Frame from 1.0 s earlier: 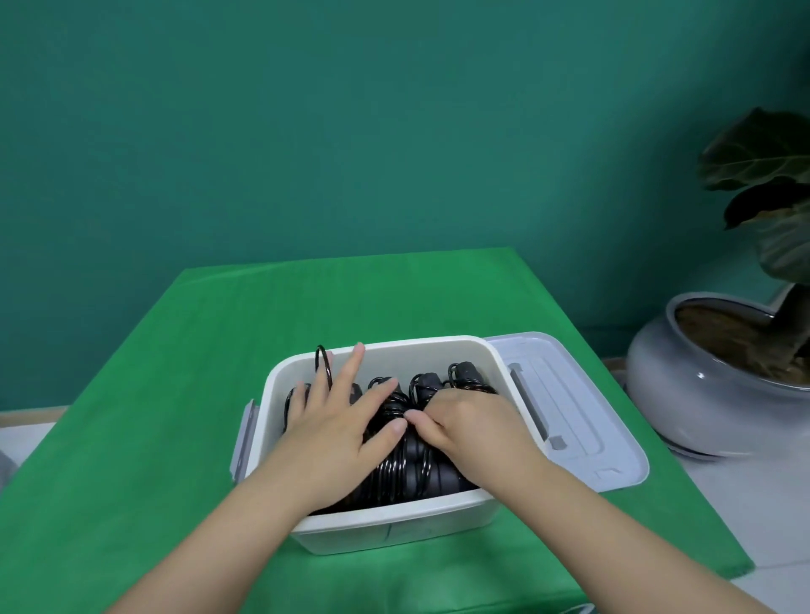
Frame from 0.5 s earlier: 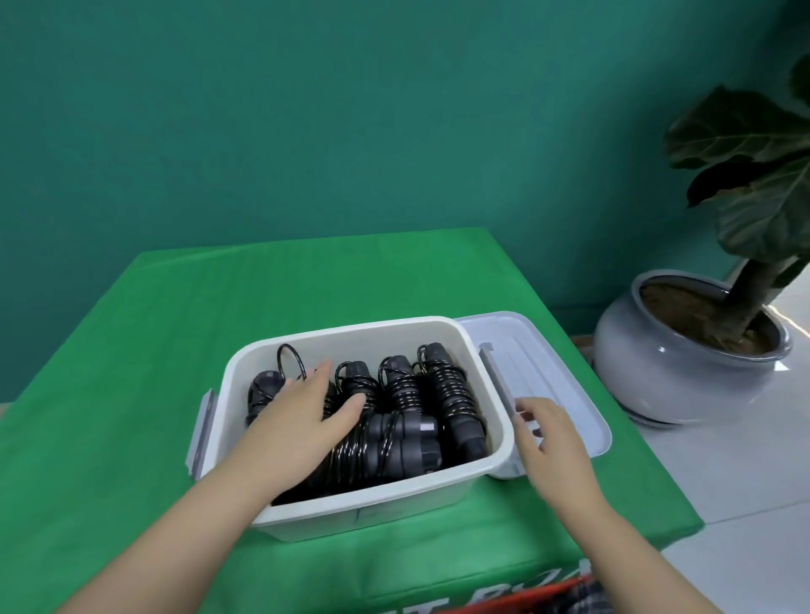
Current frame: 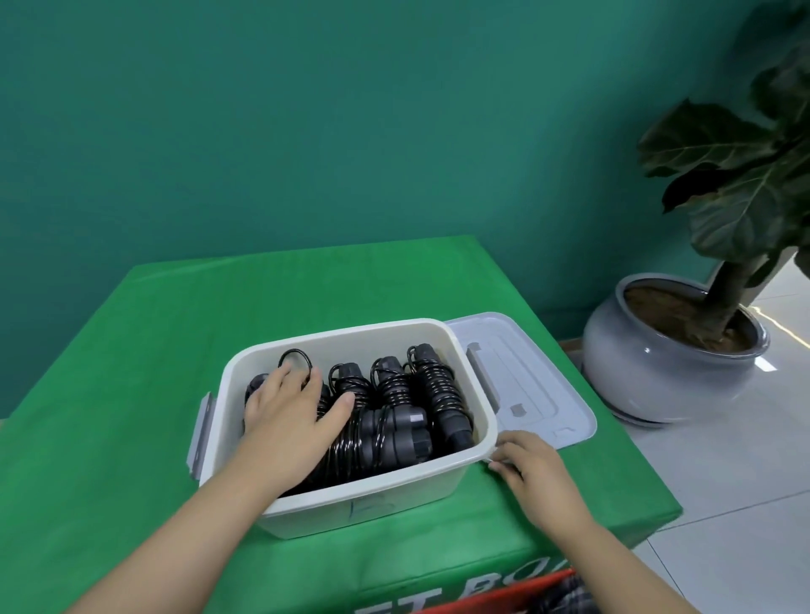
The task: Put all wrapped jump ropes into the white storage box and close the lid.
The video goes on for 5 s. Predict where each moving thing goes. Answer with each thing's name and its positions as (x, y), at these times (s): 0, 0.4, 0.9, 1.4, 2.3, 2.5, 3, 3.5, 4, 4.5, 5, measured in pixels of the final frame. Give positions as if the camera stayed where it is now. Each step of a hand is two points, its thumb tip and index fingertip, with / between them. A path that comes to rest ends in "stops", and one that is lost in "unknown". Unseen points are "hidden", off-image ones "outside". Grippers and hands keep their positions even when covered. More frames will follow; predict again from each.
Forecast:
pale lavender box lid with gray handle: (516, 384) (512, 329) (336, 262) (316, 285) (357, 405) (356, 404) (350, 406) (351, 408) (342, 400) (352, 399) (347, 393)
left hand: (353, 389)/(320, 360) (356, 398)/(333, 380) (293, 290)/(171, 228) (190, 262)/(183, 251) (250, 404)/(244, 387) (253, 402)/(236, 385) (247, 397)/(215, 370) (250, 400)/(220, 369) (256, 429)/(259, 446) (240, 428)/(249, 417) (254, 396)/(211, 360)
right hand: (492, 473)/(493, 469) (565, 379)/(558, 374) (505, 256)/(497, 261) (422, 241)/(459, 182) (441, 357)/(446, 338) (441, 352)/(457, 320) (443, 351)/(482, 320) (454, 393)/(457, 373) (334, 401)/(302, 374) (272, 448)/(253, 400) (387, 355)/(380, 332)

